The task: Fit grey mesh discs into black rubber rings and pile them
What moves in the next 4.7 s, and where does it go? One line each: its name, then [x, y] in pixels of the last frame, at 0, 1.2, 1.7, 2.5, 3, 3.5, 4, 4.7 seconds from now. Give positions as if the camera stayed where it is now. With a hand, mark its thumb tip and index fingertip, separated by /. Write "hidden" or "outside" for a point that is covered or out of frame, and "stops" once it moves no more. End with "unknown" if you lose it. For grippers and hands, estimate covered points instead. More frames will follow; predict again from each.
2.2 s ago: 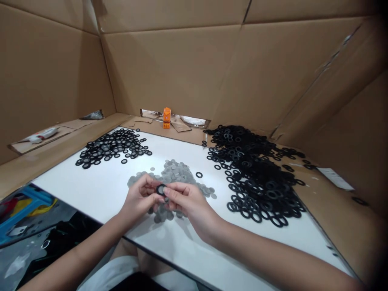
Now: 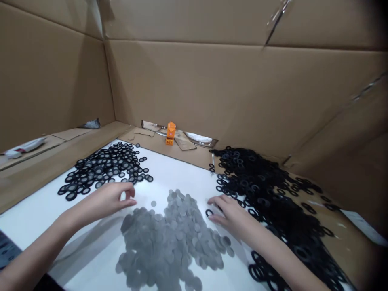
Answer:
bunch of black rubber rings: [247, 181] [255, 193] [225, 185] [207, 183] stops
black rubber ring: hidden hidden hidden hidden [220, 193] [202, 203] [189, 220] [178, 210]
grey mesh disc: hidden hidden hidden hidden hidden [182, 204] [188, 219] [177, 209]
left hand: [137, 199]/[131, 200] [165, 190]/[164, 195] [165, 189]/[165, 191] [165, 190]/[165, 189] [179, 210]/[179, 206] [182, 205]/[180, 207] [186, 212]/[180, 216] [178, 208]/[170, 214]
right hand: [212, 216]/[208, 206] [264, 191]/[263, 187] [230, 179]/[229, 177] [211, 176]/[209, 171] [216, 196]/[218, 188] [202, 204]/[200, 201] [191, 223]/[186, 213] [179, 211]/[177, 198]

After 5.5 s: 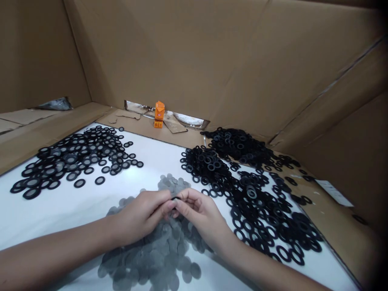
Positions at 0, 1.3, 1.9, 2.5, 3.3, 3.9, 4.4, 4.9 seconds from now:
left hand: [173, 202]/[168, 216] [172, 201]/[166, 220] [169, 197]/[164, 211] [170, 200]/[160, 217] [169, 203]/[164, 214] [170, 203]/[164, 214] [170, 201]/[164, 212] [169, 201]/[161, 219]
right hand: [173, 201]/[174, 207] [178, 197]/[177, 211] [174, 205]/[175, 208] [173, 210]/[175, 208] [171, 208]/[176, 207] [176, 212]/[179, 217] [181, 203]/[176, 205] [174, 209]/[173, 213]

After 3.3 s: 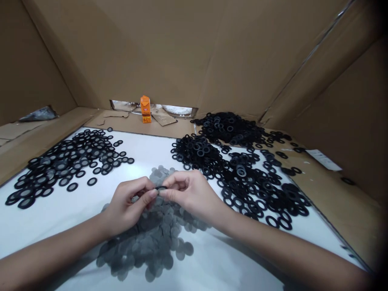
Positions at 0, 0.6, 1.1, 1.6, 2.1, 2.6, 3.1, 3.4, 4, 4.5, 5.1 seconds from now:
left hand: [155, 191]/[152, 202] [157, 191]/[153, 202] [154, 189]/[151, 200] [154, 189]/[149, 207] [156, 190]/[149, 207] [146, 188]/[142, 206] [153, 188]/[143, 207] [152, 184]/[142, 206] [156, 186]/[148, 207] [156, 187]/[152, 196] [152, 190]/[146, 202]
right hand: [155, 195]/[162, 194] [159, 197]/[165, 202] [161, 188]/[159, 191] [156, 194]/[158, 199] [157, 197]/[162, 202] [153, 199]/[153, 197] [157, 195]/[158, 196] [155, 193]/[162, 202] [159, 195]/[160, 194] [154, 199]/[157, 200] [155, 199]/[161, 197]

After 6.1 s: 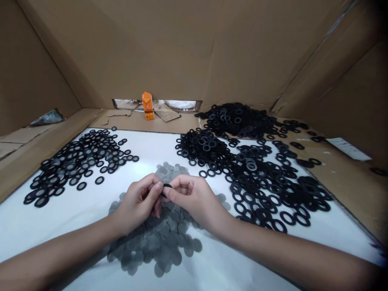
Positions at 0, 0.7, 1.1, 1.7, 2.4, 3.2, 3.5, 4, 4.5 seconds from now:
black rubber ring: [166, 190] [165, 188] [165, 189] [166, 190] [163, 186] [166, 189] [163, 182] [168, 185] [167, 187]
grey mesh disc: [166, 191] [165, 189] [165, 189] [166, 191] [163, 186] [166, 190] [163, 182] [168, 185] [167, 187]
left hand: [162, 184]/[161, 196] [159, 182]/[158, 193] [161, 180]/[158, 193] [162, 184]/[157, 196] [159, 174]/[155, 188] [161, 188]/[153, 204] [160, 179]/[154, 198] [163, 181]/[160, 198] [162, 181]/[161, 196]
right hand: [163, 188]/[167, 199] [162, 188]/[167, 195] [165, 183]/[166, 193] [162, 189]/[169, 195] [162, 184]/[162, 194] [161, 192]/[167, 190] [166, 180]/[163, 178] [167, 174]/[163, 174] [162, 186]/[165, 187]

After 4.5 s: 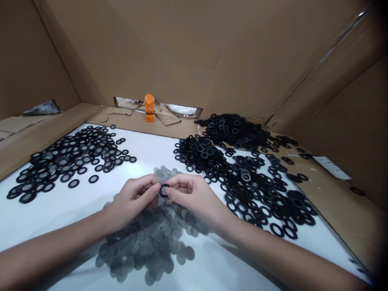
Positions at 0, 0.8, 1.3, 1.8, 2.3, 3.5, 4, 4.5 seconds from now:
left hand: [161, 185]/[158, 200] [158, 192]/[151, 210] [157, 188]/[149, 206] [160, 184]/[157, 204] [161, 187]/[152, 206] [156, 190]/[150, 206] [159, 186]/[150, 204] [161, 193]/[164, 183]
right hand: [161, 190]/[163, 191] [159, 198]/[166, 202] [160, 195]/[162, 197] [166, 183]/[165, 192] [164, 185]/[164, 195] [160, 192]/[161, 197] [162, 191]/[164, 195] [161, 188]/[165, 197]

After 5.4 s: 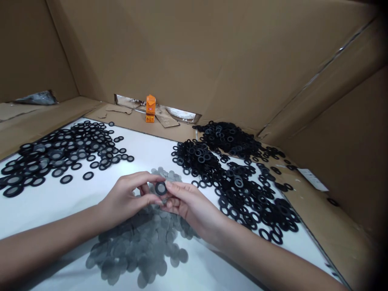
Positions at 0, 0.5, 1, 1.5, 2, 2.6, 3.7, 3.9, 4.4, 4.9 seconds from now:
left hand: [159, 194]/[163, 183] [158, 191]/[163, 178] [163, 190]/[160, 187] [165, 187]/[158, 199] [161, 192]/[156, 205] [160, 189]/[154, 200] [122, 155]/[127, 142] [139, 166]/[144, 161] [156, 186]/[151, 186] [149, 186]/[149, 185]
right hand: [168, 180]/[161, 191] [171, 172]/[162, 186] [163, 188]/[165, 195] [164, 182]/[164, 196] [159, 191]/[162, 201] [159, 192]/[162, 197] [189, 169]/[186, 162] [192, 168]/[187, 164] [191, 165]/[191, 156] [202, 157]/[193, 155]

